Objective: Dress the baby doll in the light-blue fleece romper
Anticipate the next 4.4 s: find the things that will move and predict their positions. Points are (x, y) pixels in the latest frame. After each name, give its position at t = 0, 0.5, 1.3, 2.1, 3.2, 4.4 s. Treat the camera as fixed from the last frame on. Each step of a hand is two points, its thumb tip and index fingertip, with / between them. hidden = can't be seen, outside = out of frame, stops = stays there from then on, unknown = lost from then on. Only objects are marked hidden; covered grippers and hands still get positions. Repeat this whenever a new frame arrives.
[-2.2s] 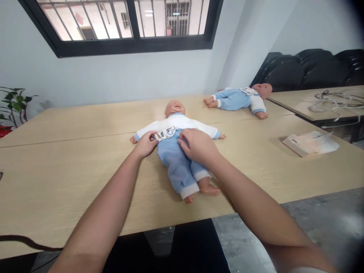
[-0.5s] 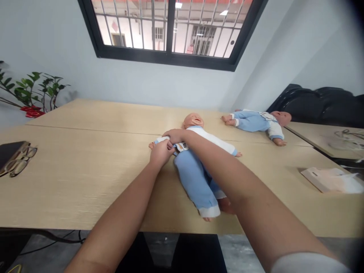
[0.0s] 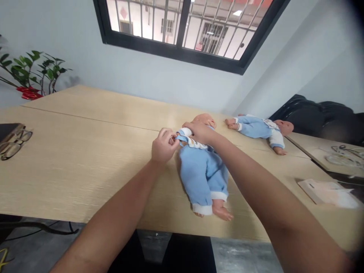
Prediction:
light-blue fleece romper: (202, 171) (202, 173) (201, 176) (204, 179) (203, 176) (204, 179)
left hand: (176, 138)/(176, 138) (176, 140)/(177, 138) (176, 145)/(178, 143) (186, 142)/(186, 139) unknown
right hand: (189, 135)/(183, 130) (196, 141)/(188, 139) (188, 144)/(186, 143) (198, 132)/(202, 138) (188, 134)/(188, 139) (179, 142)/(184, 143)

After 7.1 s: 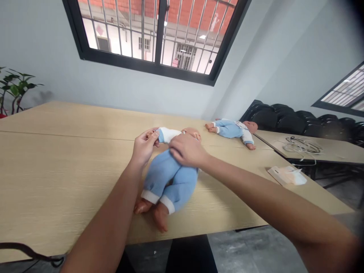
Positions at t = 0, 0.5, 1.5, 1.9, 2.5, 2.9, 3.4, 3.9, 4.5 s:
baby doll in white shirt: (177, 164) (191, 169) (193, 171) (192, 168) (200, 168) (200, 170) (198, 169) (194, 167) (195, 168)
light-blue fleece romper: (172, 177) (193, 190) (197, 194) (196, 193) (204, 191) (203, 193) (197, 191) (189, 187) (192, 189)
left hand: (159, 131)/(159, 129) (158, 130)/(159, 131) (199, 179)/(201, 162) (194, 172)/(200, 164) (192, 171)/(196, 159) (191, 168)/(194, 158) (193, 174)/(198, 164) (165, 142)/(162, 140) (183, 158)/(182, 161)
right hand: (172, 149)/(171, 147) (181, 171)/(181, 171) (183, 150)/(185, 150) (183, 143)/(185, 148) (187, 147)/(190, 148) (177, 149)/(183, 150) (184, 139)/(187, 143) (199, 147)/(199, 147) (198, 149)/(195, 146)

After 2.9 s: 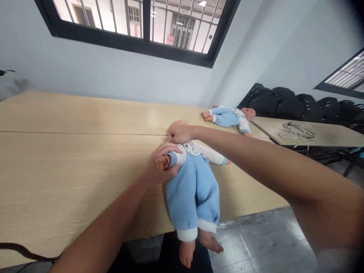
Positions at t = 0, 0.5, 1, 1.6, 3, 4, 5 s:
baby doll in white shirt: (190, 166) (189, 166) (185, 162) (186, 164) (193, 166) (211, 174) (215, 178)
light-blue fleece romper: (193, 189) (188, 185) (180, 182) (182, 185) (192, 179) (222, 186) (227, 186)
left hand: (179, 166)/(183, 156) (180, 174)/(186, 163) (152, 137)/(150, 135) (173, 154)/(173, 155) (180, 169)/(180, 163) (195, 184)/(191, 186) (202, 189)/(199, 175)
right hand: (168, 144)/(174, 144) (175, 132)/(179, 136) (191, 141)/(191, 141) (189, 144)/(186, 140) (173, 215)/(171, 198) (283, 166)/(254, 155) outside/(304, 146)

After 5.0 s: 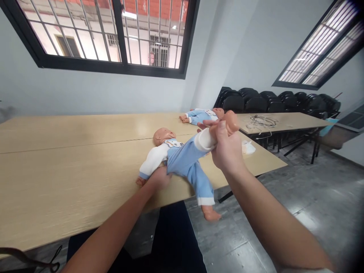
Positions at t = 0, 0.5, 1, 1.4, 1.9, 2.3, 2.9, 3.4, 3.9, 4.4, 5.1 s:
baby doll in white shirt: (177, 158) (173, 158) (166, 163) (160, 160) (161, 156) (161, 156) (161, 158) (163, 159) (163, 160) (164, 152) (167, 153)
light-blue fleece romper: (185, 162) (175, 167) (168, 176) (158, 171) (156, 168) (156, 169) (153, 171) (155, 172) (156, 174) (158, 163) (162, 167)
right hand: (221, 120)/(209, 123) (170, 223)/(179, 198) (135, 229)/(135, 220) (174, 179)/(172, 168) (172, 164)/(174, 168) (178, 164)/(176, 166) (185, 158)/(182, 156) (174, 174)/(175, 171) (180, 164)/(181, 166) (200, 165)/(203, 158) (203, 155)/(207, 149)

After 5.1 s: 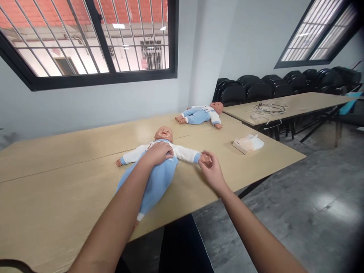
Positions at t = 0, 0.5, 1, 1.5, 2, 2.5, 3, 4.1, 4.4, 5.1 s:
light-blue fleece romper: (155, 179) (154, 179) (153, 179) (152, 176) (153, 179) (152, 184) (150, 175) (151, 173) (151, 173) (158, 174)
left hand: (172, 155)/(172, 155) (166, 150)/(173, 148) (164, 148)/(168, 150) (160, 143)/(163, 146) (165, 152)/(168, 150) (162, 152)/(167, 148) (150, 130)/(148, 123) (165, 140)/(164, 134) (190, 167)/(191, 162) (155, 163)/(149, 164)
right hand: (199, 160)/(204, 152) (177, 145)/(173, 137) (174, 154)/(169, 151) (170, 151)/(170, 155) (178, 145)/(177, 148) (178, 144)/(177, 146) (177, 150)/(174, 152) unknown

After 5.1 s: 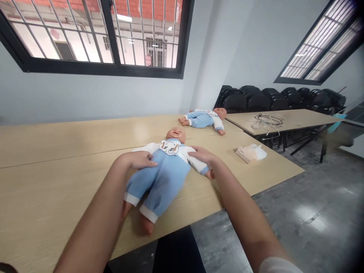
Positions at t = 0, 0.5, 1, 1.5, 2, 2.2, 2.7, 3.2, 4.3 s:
light-blue fleece romper: (161, 178) (178, 178) (175, 179) (175, 178) (175, 176) (174, 175) (171, 174) stops
left hand: (159, 166)/(152, 166) (162, 159)/(160, 162) (159, 146)/(163, 144) (155, 149)/(158, 149) (158, 162)/(158, 160) (156, 162)/(161, 154) (149, 155)/(152, 149) (158, 140)/(161, 142) (151, 139)/(151, 135)
right hand: (187, 154)/(184, 151) (184, 147)/(180, 144) (183, 149)/(177, 143) (182, 146)/(179, 145) (182, 146)/(178, 145) (182, 146)/(178, 145) (187, 143)/(185, 145) (180, 147)/(181, 152) (182, 143)/(181, 146)

